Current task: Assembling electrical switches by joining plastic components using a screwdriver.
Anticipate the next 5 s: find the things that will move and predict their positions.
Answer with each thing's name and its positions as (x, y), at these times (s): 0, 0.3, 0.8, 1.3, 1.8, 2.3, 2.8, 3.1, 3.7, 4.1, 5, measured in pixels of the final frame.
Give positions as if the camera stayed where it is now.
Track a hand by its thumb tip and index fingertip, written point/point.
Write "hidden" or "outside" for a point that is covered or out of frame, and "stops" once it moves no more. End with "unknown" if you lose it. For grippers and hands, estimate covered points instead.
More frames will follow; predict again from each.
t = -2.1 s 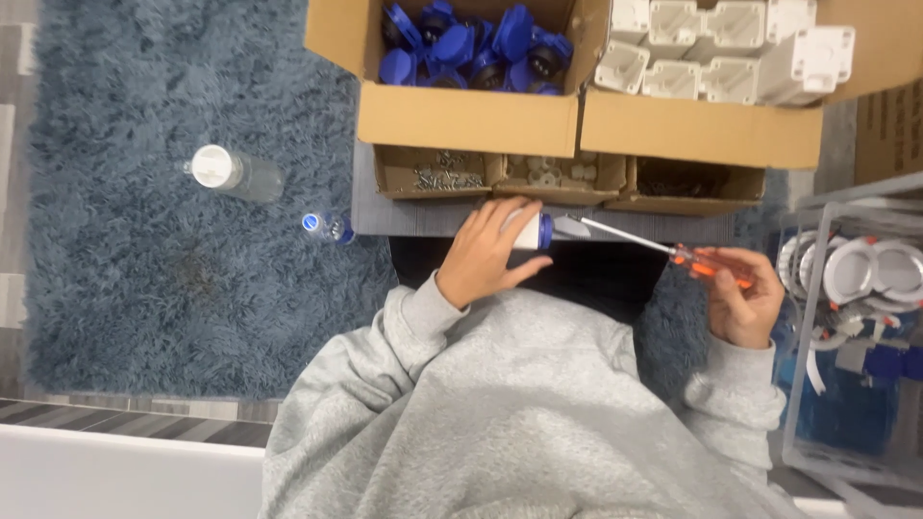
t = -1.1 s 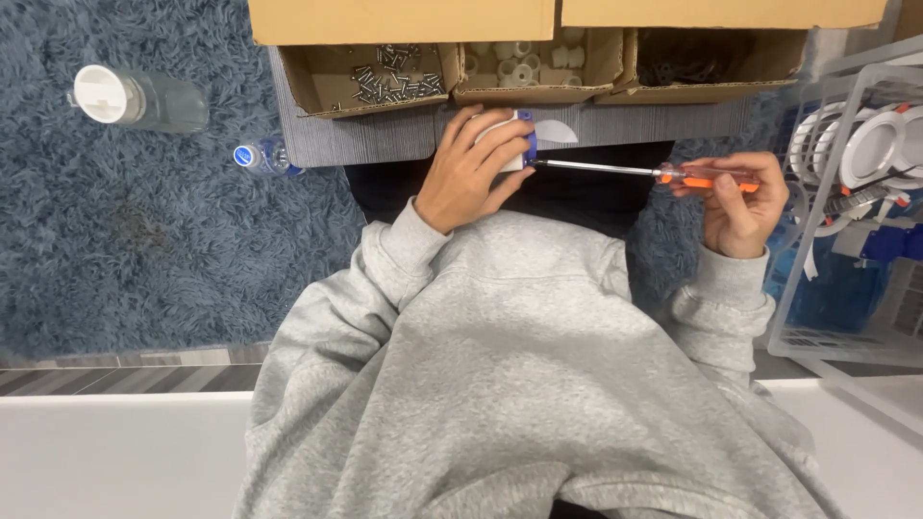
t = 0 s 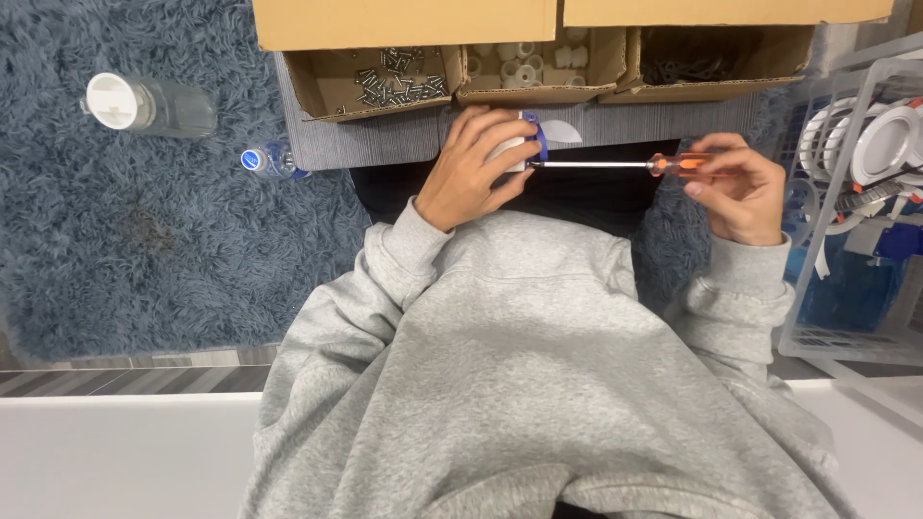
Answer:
orange-handled screwdriver: (645, 164) (640, 172) (639, 171) (641, 170) (639, 172) (641, 174) (648, 171) (654, 170) (609, 195) (545, 225) (549, 229)
blue socket with flip cover: (537, 140) (537, 142) (536, 140) (535, 148) (533, 153) (532, 150) (531, 148) (528, 146) (523, 149) (523, 149) (520, 159)
white plastic socket housing: (511, 143) (511, 144) (509, 143) (508, 153) (505, 158) (505, 157) (504, 155) (501, 153) (490, 153) (490, 153) (509, 161)
left hand: (530, 170)/(539, 147) (530, 172)/(539, 150) (525, 170)/(537, 151) (526, 171)/(538, 153) (526, 171)/(539, 153) (528, 169)/(539, 152) (531, 167)/(536, 154) (534, 163)/(540, 147) (436, 119)/(439, 116) (439, 116)/(429, 121) (528, 185)/(545, 139)
right hand: (691, 187)/(707, 167) (704, 154)/(695, 160) (704, 161)/(689, 149) (687, 179)/(693, 155) (682, 173)/(694, 155) (695, 165)/(727, 117) (688, 175)/(701, 155) (698, 175)/(709, 159) (648, 196)/(651, 178) (568, 231)/(567, 216) (561, 215)/(559, 210)

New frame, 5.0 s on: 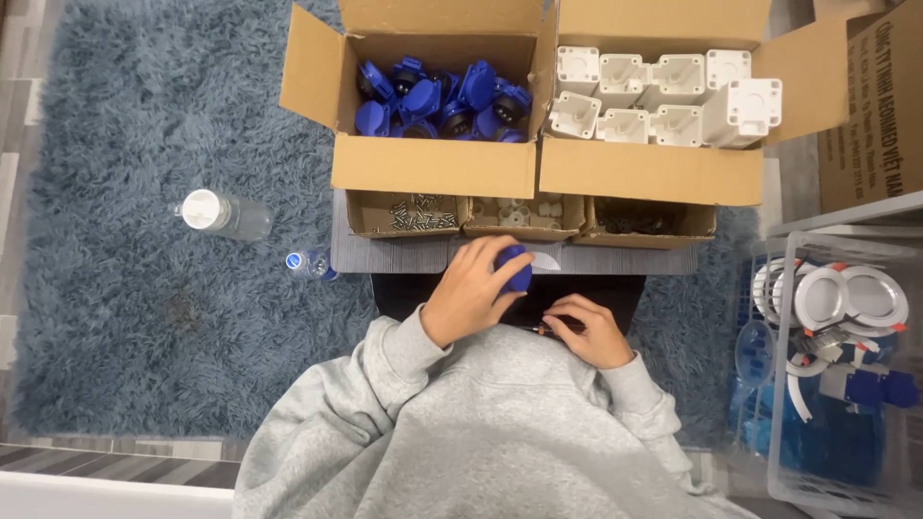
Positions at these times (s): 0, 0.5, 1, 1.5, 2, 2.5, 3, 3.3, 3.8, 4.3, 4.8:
orange-handled screwdriver: (537, 329) (539, 332) (539, 332) (539, 332) (539, 332) (539, 332) (550, 333) (557, 330) (533, 311) (532, 302) (529, 321)
blue socket with flip cover: (513, 268) (503, 276) (525, 321) (528, 316) (471, 291) stops
left hand: (520, 291)/(533, 255) (517, 293)/(523, 267) (548, 353)/(534, 310) (542, 346)/(539, 307) (488, 304)/(479, 275) (448, 291)/(477, 275) (443, 287)/(477, 278) (439, 284)/(471, 277) (446, 279)/(475, 277) (457, 275)/(478, 275) (469, 272)/(486, 278)
right hand: (549, 322)/(547, 317) (553, 311)/(548, 307) (546, 305)/(534, 289) (553, 303)/(551, 297) (689, 255)/(689, 252) (615, 295)/(611, 289) (553, 335)/(547, 330) (565, 332)/(548, 320) (555, 315)/(532, 304) (558, 302)/(532, 296) (543, 322)/(522, 308)

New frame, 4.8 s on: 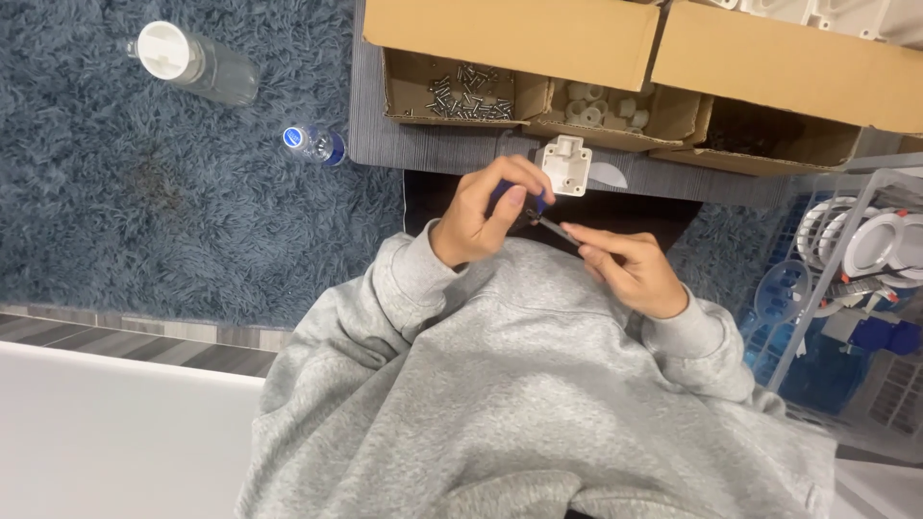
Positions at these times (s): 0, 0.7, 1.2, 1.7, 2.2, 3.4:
orange-handled screwdriver: (594, 252) (605, 238) (609, 223) (594, 247) (588, 235) (601, 236)
blue socket with flip cover: (519, 203) (500, 186) (509, 188) (507, 199) (501, 184) (509, 201)
left hand: (522, 183)/(538, 192) (493, 163)/(518, 170) (509, 163)/(528, 173) (510, 176)/(529, 185) (493, 157)/(511, 167) (506, 170)/(520, 181)
right hand: (586, 248)/(566, 230) (592, 235)/(584, 228) (588, 220)/(588, 213) (571, 238)/(565, 237) (567, 231)/(566, 229) (565, 224)/(576, 217)

